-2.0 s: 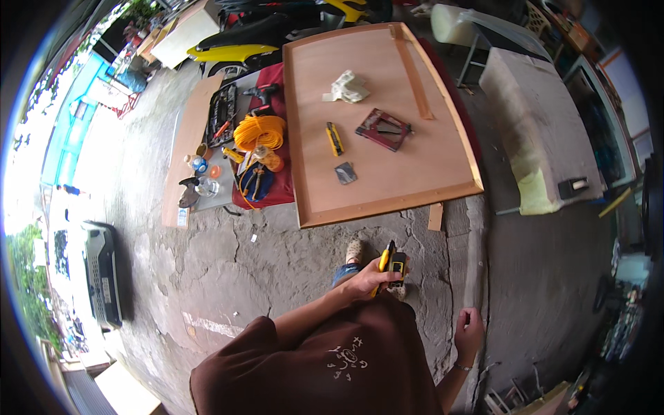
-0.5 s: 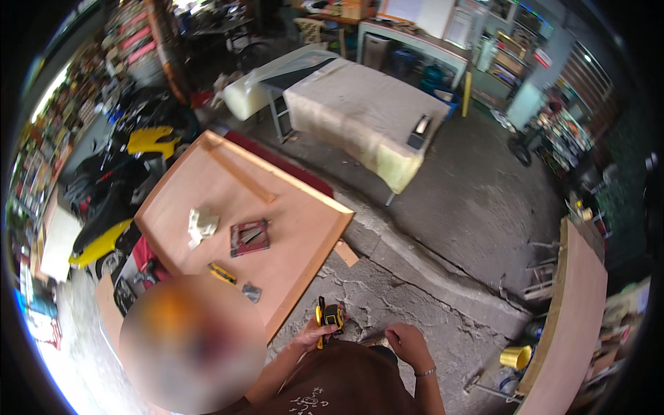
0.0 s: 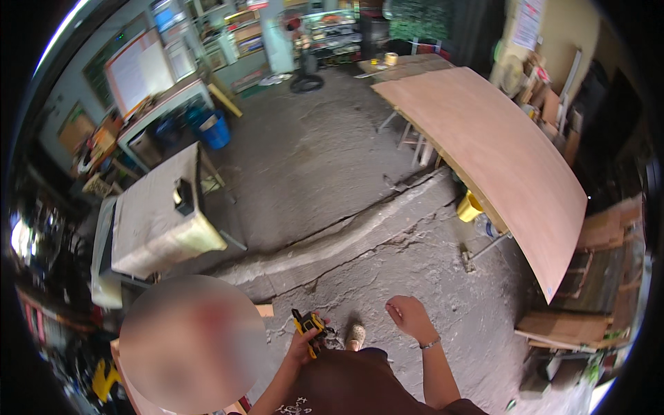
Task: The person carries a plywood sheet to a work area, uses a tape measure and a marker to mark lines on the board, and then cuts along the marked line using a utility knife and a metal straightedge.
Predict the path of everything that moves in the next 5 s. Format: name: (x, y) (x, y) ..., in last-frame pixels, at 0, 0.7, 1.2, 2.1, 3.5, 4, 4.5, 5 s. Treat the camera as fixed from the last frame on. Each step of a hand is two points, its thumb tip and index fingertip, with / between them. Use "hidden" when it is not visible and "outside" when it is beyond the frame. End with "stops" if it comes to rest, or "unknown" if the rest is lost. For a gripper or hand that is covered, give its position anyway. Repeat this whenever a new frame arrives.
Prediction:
black and yellow tape measure: (312, 325) (445, 281) (529, 347) (582, 270) (595, 186) (595, 161) (591, 150) (593, 147)
yellow utility knife: (303, 331) (436, 277) (527, 342) (580, 267) (594, 184) (594, 158) (590, 147) (592, 144)
left hand: (315, 331)/(315, 314) (448, 290)/(451, 281) (531, 352)/(530, 348) (585, 272)/(581, 268) (598, 185)/(593, 187) (596, 160)/(593, 161) (593, 149)/(590, 151) (594, 146)/(592, 148)
right hand: (387, 308)/(389, 308) (464, 364)/(463, 366) (538, 380)/(538, 382) (587, 303)/(586, 304) (600, 212)/(599, 214) (603, 180)/(603, 182) (599, 180)/(598, 182) (587, 198)/(586, 201)

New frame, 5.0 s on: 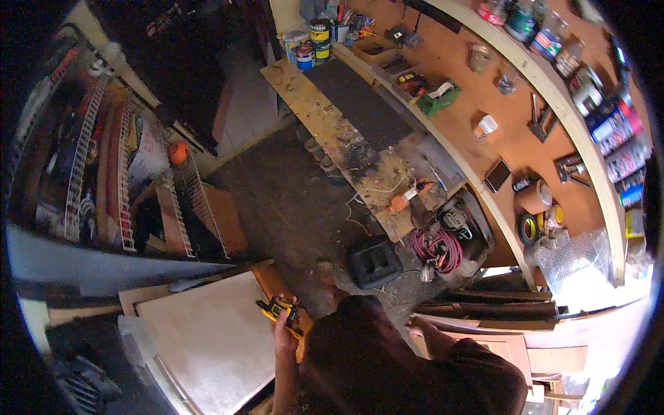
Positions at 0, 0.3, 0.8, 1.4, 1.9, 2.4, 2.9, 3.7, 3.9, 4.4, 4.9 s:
black and yellow tape measure: (283, 309) (254, 249) (240, 170) (236, 112) (244, 100) (249, 95) (248, 100) (249, 97) (254, 84) (250, 91) (262, 78)
yellow utility knife: (274, 316) (246, 258) (230, 175) (228, 113) hidden hidden hidden hidden hidden (241, 91) (253, 75)
white marker with red end: hidden hidden hidden hidden hidden hidden hidden hidden hidden (388, 15) (353, 58)
left hand: (283, 311)/(278, 297) (257, 250)/(257, 239) (239, 168)/(244, 162) (237, 117)/(238, 111) (241, 102)/(243, 103) (247, 95)/(249, 100) (245, 104)/(245, 101) (248, 96)/(247, 102) (255, 82)/(256, 87) (251, 92)/(253, 94) (262, 78)/(265, 81)
right hand: (400, 324)/(403, 322) (349, 256)/(350, 253) (330, 222)/(335, 223) (344, 92)/(347, 97) (378, 32)/(380, 32) (378, 31)/(382, 30) (386, 31)/(388, 27) (383, 34)/(386, 33) (383, 34)/(385, 33) (392, 11)/(395, 11) (387, 28)/(390, 31)

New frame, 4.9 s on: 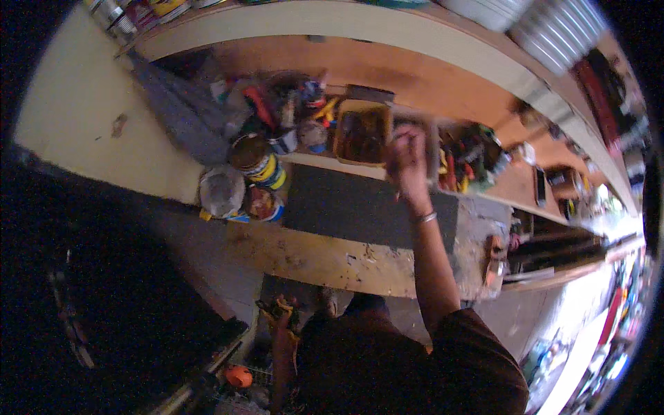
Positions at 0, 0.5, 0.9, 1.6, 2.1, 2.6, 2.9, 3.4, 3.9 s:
black and yellow tape measure: (282, 310) (350, 297) (453, 361) (501, 379) (539, 374) (573, 346) (584, 339) (590, 336) (600, 326)
yellow utility knife: (271, 317) (330, 282) (438, 343) (506, 356) (563, 314) (571, 315) (584, 302) (602, 286) (608, 289)
white marker with red end: (396, 236) (432, 368) (443, 388) (496, 390) (535, 382) (570, 354) (581, 346) (588, 340) (599, 326)
left hand: (286, 314)/(285, 306) (354, 306)/(358, 287) (449, 372)/(459, 355) (512, 376)/(514, 366) (568, 320)/(566, 318) (577, 321)/(576, 320) (588, 308)/(587, 306) (604, 291)/(603, 290) (609, 292)/(609, 291)
right hand: (401, 146)/(400, 140) (436, 355)/(430, 347) (453, 378)/(452, 369) (503, 384)/(501, 379) (541, 377)/(537, 375) (575, 346)/(572, 347) (585, 340)/(583, 341) (592, 335)/(589, 338) (601, 323)/(599, 328)

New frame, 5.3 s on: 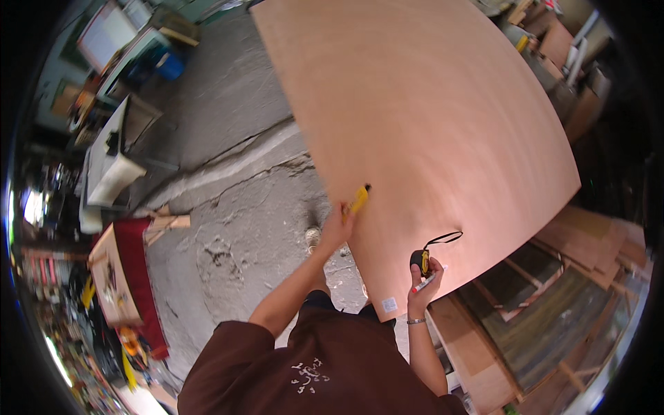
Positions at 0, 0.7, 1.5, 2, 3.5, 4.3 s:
black and yellow tape measure: (420, 261) (348, 203) (329, 79) (336, 69) stops
yellow utility knife: (358, 201) (370, 68) stops
white marker with red end: (423, 284) (362, 237) (431, 325) (415, 145) (371, 143) (370, 146)
left hand: (352, 212)/(345, 203) (354, 222)/(355, 187) (336, 87)/(332, 69) (341, 80)/(340, 58) stops
right hand: (415, 264)/(430, 259) (359, 214)/(364, 212) (440, 317)/(443, 318) (408, 147)/(408, 148) (372, 134)/(375, 134) (369, 137)/(369, 135)

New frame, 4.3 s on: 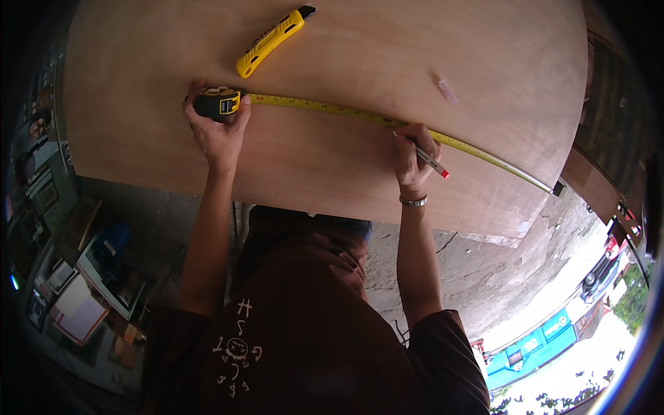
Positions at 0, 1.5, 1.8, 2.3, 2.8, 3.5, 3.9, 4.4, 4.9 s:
black and yellow tape measure: (218, 103) (218, 102) (218, 102) (220, 102) outside outside stops
white marker with red end: (424, 157) (424, 157) (424, 156) (477, 191) (505, 179) outside outside stops
left hand: (248, 98)/(202, 89) (249, 98)/(203, 88) (249, 97)/(202, 88) (248, 94)/(204, 83) outside outside stops
right hand: (405, 138)/(401, 136) (404, 137)/(401, 136) (404, 137)/(400, 135) (465, 162)/(459, 160) (493, 152)/(493, 146) outside outside stops

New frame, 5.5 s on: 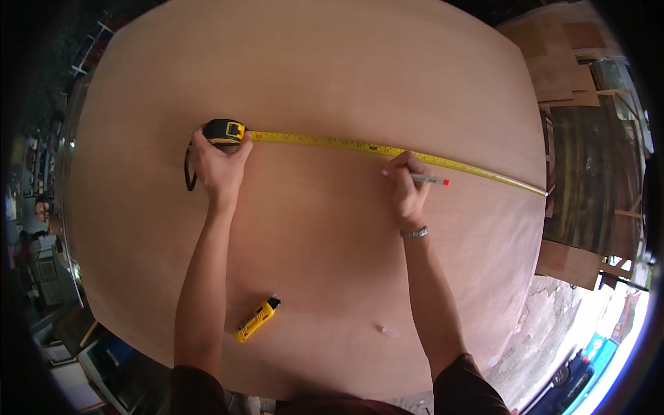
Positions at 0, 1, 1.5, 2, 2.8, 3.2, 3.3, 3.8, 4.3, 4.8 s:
black and yellow tape measure: (224, 132) hidden hidden hidden hidden hidden hidden (233, 89) (183, 381) outside
white marker with red end: (420, 177) hidden hidden hidden hidden (450, 58) (451, 81) (432, 228) (399, 322) (434, 337)
left hand: (249, 130)/(214, 125) (273, 17)/(229, 6) (275, 20)/(232, 9) (273, 20)/(228, 9) (273, 18)/(231, 10) (271, 18)/(227, 7) (269, 15)/(227, 8) (260, 77)/(221, 87) (185, 373)/(179, 377) outside
right hand: (397, 169)/(389, 172) (396, 14)/(390, 19) (397, 17)/(391, 23) (394, 16)/(388, 23) (393, 17)/(387, 24) (421, 50)/(416, 60) (435, 130)/(428, 140) (424, 208)/(421, 208) (387, 322)/(391, 316) (417, 336)/(420, 332)

